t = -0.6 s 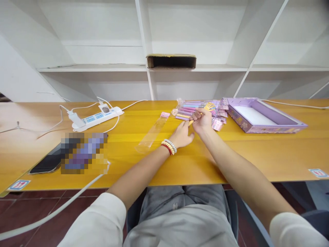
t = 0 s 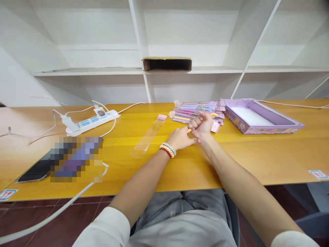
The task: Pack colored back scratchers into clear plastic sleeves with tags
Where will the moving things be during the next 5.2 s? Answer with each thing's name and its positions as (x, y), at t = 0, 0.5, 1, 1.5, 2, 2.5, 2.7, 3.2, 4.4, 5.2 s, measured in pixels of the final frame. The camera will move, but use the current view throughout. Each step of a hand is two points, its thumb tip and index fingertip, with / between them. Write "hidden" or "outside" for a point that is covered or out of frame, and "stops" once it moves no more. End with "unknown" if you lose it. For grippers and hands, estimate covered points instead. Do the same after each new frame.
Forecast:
yellow back scratcher with metal shaft: (200, 122) (207, 119) (206, 120) (200, 115) (205, 120) (209, 119) (210, 121) (219, 119) (211, 126) (196, 124)
yellow handle grip: (189, 131) (192, 130) (189, 130) (189, 128) (192, 130) (196, 127) (194, 129) (188, 132) (188, 137) (180, 126)
left hand: (201, 141)/(191, 133) (204, 136)/(192, 136) (203, 139)/(188, 136) (201, 140)/(193, 128) (202, 139)/(189, 132) (207, 134)/(191, 135) (207, 134)/(192, 136) (205, 135)/(188, 138) (192, 138)/(189, 138) (182, 129)/(184, 129)
right hand: (201, 112)/(204, 121) (208, 107)/(208, 117) (210, 110)/(209, 118) (198, 109)/(197, 118) (196, 114)/(203, 121) (205, 112)/(210, 118) (207, 113)/(212, 120) (228, 110)/(230, 117) (238, 111)/(220, 116) (190, 125)/(197, 131)

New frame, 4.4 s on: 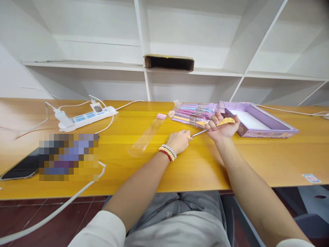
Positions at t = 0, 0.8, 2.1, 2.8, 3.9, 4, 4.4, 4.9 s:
yellow back scratcher with metal shaft: (212, 128) (196, 125) (177, 141) stops
yellow handle grip: (189, 137) (182, 126) (172, 148) hidden (174, 143) stops
yellow telescopic back scratcher: (191, 121) (191, 121) (191, 121) (191, 122) (193, 114) (193, 114) (194, 113) (198, 117)
clear plastic sleeve with pink tag: (193, 122) (193, 122) (193, 122) (193, 122) (194, 115) (194, 114) (195, 114) (199, 118)
left hand: (191, 139)/(189, 138) (182, 129)/(184, 129) (180, 135)/(177, 132) (180, 138)/(176, 132) (176, 127)/(171, 127) (175, 124)/(170, 122) (167, 125)/(163, 121) (154, 131)/(149, 129)
right hand: (239, 113)/(220, 118) (190, 126)/(196, 132) (181, 141)/(180, 140) (202, 126)/(200, 123) unknown

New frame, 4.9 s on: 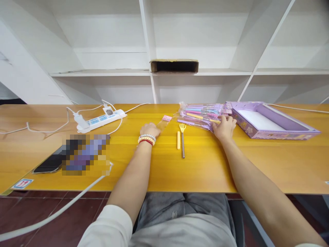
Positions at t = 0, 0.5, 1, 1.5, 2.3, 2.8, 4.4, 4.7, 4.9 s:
clear plastic sleeve: (154, 133) (170, 149) (201, 156) (204, 177) (190, 181) (191, 181) (174, 164) (174, 164) (177, 166)
pink paper tag: (167, 118) (183, 129) (199, 123) (189, 128) (189, 135) (188, 135) (214, 114) (241, 119) (236, 127)
left hand: (160, 132)/(155, 130) (186, 134)/(187, 133) (192, 132)/(193, 138) (191, 134)/(190, 126) (188, 127)/(186, 123) (188, 126)/(185, 121) (190, 133)/(188, 129) (186, 129)/(185, 125) (186, 130)/(185, 126)
right hand: (213, 122)/(218, 118) (198, 119)/(196, 121) (197, 126)/(197, 126) (189, 133)/(191, 124) (193, 131)/(197, 129) (191, 134)/(189, 130) (218, 115)/(221, 119) (242, 122)/(240, 122) (240, 127)/(239, 127)

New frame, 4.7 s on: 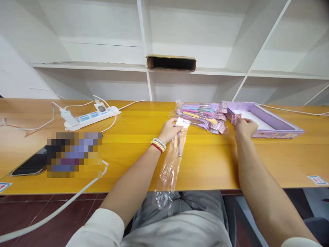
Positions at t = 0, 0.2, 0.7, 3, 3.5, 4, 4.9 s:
clear plastic sleeve: (171, 163) (174, 165) (178, 169) (246, 120) (251, 119) stops
pink paper tag: (236, 119) (231, 126) (231, 130) stops
left hand: (183, 128)/(182, 124) (183, 128)/(182, 124) (191, 132)/(188, 126) (164, 118)/(164, 122) (165, 122)/(164, 123) (166, 123)/(165, 124) (172, 129)/(171, 129)
right hand: (236, 122)/(235, 122) (234, 127)/(233, 126) (196, 124)/(196, 129) (238, 120)/(242, 121) (263, 119)/(256, 122) (247, 122)/(249, 123) (204, 127)/(204, 122)

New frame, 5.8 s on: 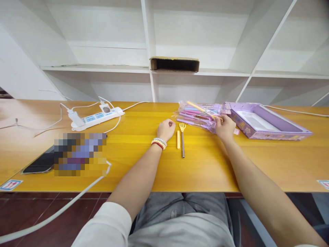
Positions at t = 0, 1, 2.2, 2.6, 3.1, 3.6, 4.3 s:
yellow telescopic back scratcher: (207, 113) (184, 148) (183, 154) (181, 150) (189, 116) (191, 118) (192, 117)
clear plastic sleeve with pink tag: (207, 113) (180, 156) (177, 163) (174, 157) (171, 111) (172, 116) (164, 116)
left hand: (174, 123)/(174, 125) (198, 138)/(191, 142) (201, 141)/(192, 149) (201, 136)/(197, 144) (183, 126)/(189, 119) (173, 113)/(173, 116) (163, 111)/(161, 113)
right hand: (216, 118)/(215, 118) (208, 117)/(205, 120) (202, 133)/(200, 134) (203, 137)/(200, 134) (211, 119)/(211, 122) (211, 122)/(215, 126) (212, 117)/(212, 125)

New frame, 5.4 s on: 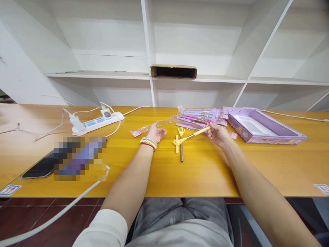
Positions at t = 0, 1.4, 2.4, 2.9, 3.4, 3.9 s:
yellow telescopic back scratcher: (192, 136) (190, 142) (202, 125) (199, 123) (200, 121) (186, 126)
left hand: (157, 123)/(160, 124) (197, 133)/(200, 142) (155, 124)/(156, 124) (142, 118)/(144, 120) (138, 117)/(136, 126) (162, 125)/(155, 128)
right hand: (209, 124)/(209, 126) (199, 129)/(201, 133) (261, 122)/(256, 127) (278, 127)/(270, 130) (276, 117)/(272, 120) (222, 121)/(223, 124)

